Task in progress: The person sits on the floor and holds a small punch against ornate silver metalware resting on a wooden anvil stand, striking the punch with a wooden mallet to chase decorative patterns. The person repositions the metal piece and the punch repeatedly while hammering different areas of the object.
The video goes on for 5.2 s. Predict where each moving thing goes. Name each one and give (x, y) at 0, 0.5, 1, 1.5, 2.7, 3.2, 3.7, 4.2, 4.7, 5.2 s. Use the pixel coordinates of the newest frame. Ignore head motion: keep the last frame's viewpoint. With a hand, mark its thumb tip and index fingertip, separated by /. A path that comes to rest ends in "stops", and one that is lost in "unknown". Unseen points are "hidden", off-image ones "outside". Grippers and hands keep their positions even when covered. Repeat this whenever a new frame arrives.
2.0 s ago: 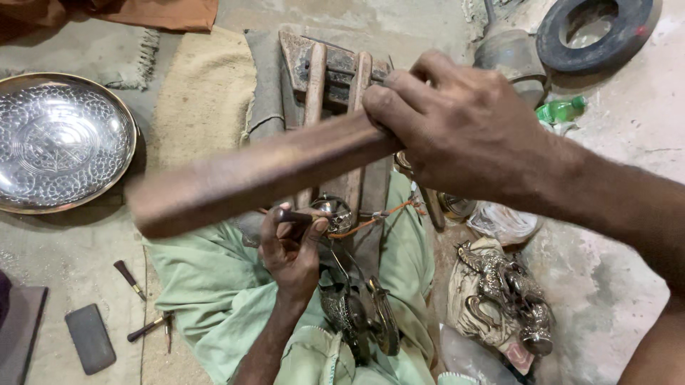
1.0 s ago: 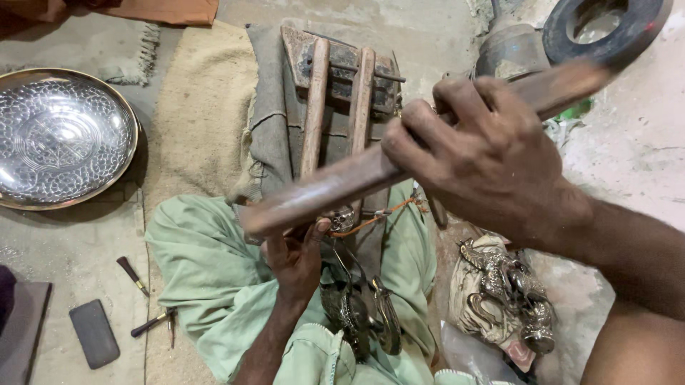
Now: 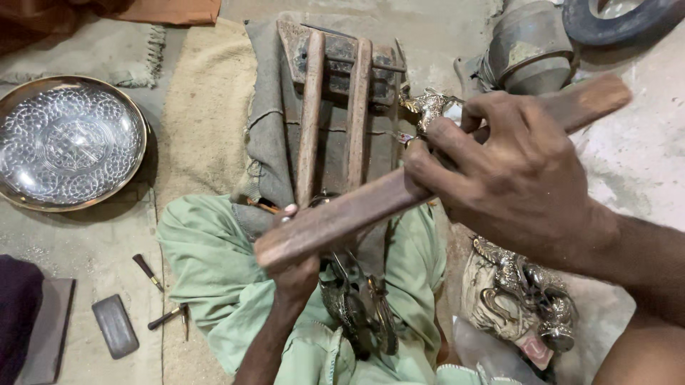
long wooden mallet stick: (441, 174) (411, 184) (395, 198) (387, 195) (359, 202) (365, 198) (386, 197) (391, 195) (420, 258) (270, 288)
small black-handled punch: hidden hidden hidden hidden hidden hidden hidden hidden (291, 190) (270, 195)
ornate silver swan-shaped metalware with round cup: (353, 291) (353, 291) (353, 291) (353, 291) (353, 291) (353, 291) (353, 291) (353, 291) (345, 288) (328, 288)
left hand: (316, 228)/(298, 200) (316, 232)/(311, 206) (318, 238)/(311, 221) (322, 234)/(308, 216) (315, 239)/(279, 218) (321, 231)/(303, 214) (319, 231)/(307, 218) (323, 226)/(314, 214) (313, 202)/(277, 166) (289, 201)/(251, 168)
right hand: (421, 179)/(434, 153) (436, 171)/(440, 156) (417, 187)/(414, 161) (421, 183)/(412, 155) (408, 182)/(395, 155) (409, 173)/(407, 153) (416, 176)/(406, 153) (428, 194)/(409, 156) (385, 324)/(365, 270) (290, 353)/(284, 296)

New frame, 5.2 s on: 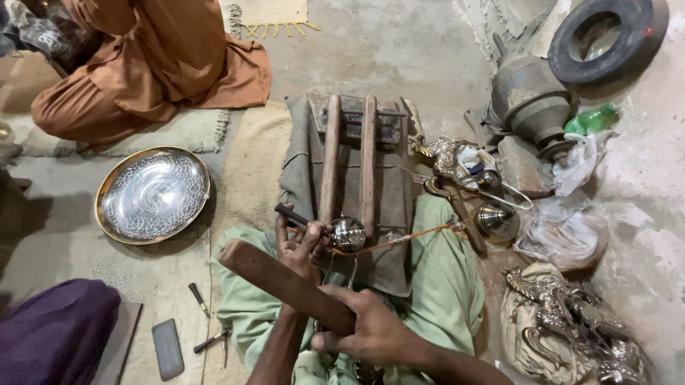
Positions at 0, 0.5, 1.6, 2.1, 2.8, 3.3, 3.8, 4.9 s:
long wooden mallet stick: (296, 291) (376, 200) (394, 142) (379, 150) (383, 145) (346, 133) (335, 147) (337, 161)
small black-handled punch: (301, 220) (293, 227) (323, 241) (322, 238) (316, 235) stops
left hand: (315, 223)/(286, 201) (314, 237)/(285, 213) (337, 246)/(308, 222) (338, 242)/(317, 220) (335, 239)/(291, 213) (334, 240)/(292, 217) stops
right hand: (312, 346)/(309, 303) (390, 258)/(396, 215) (386, 150)/(370, 131) (389, 146)/(376, 133) (388, 144)/(361, 128) (382, 134)/(359, 112) (369, 146)/(346, 125) (357, 159)/(348, 139)

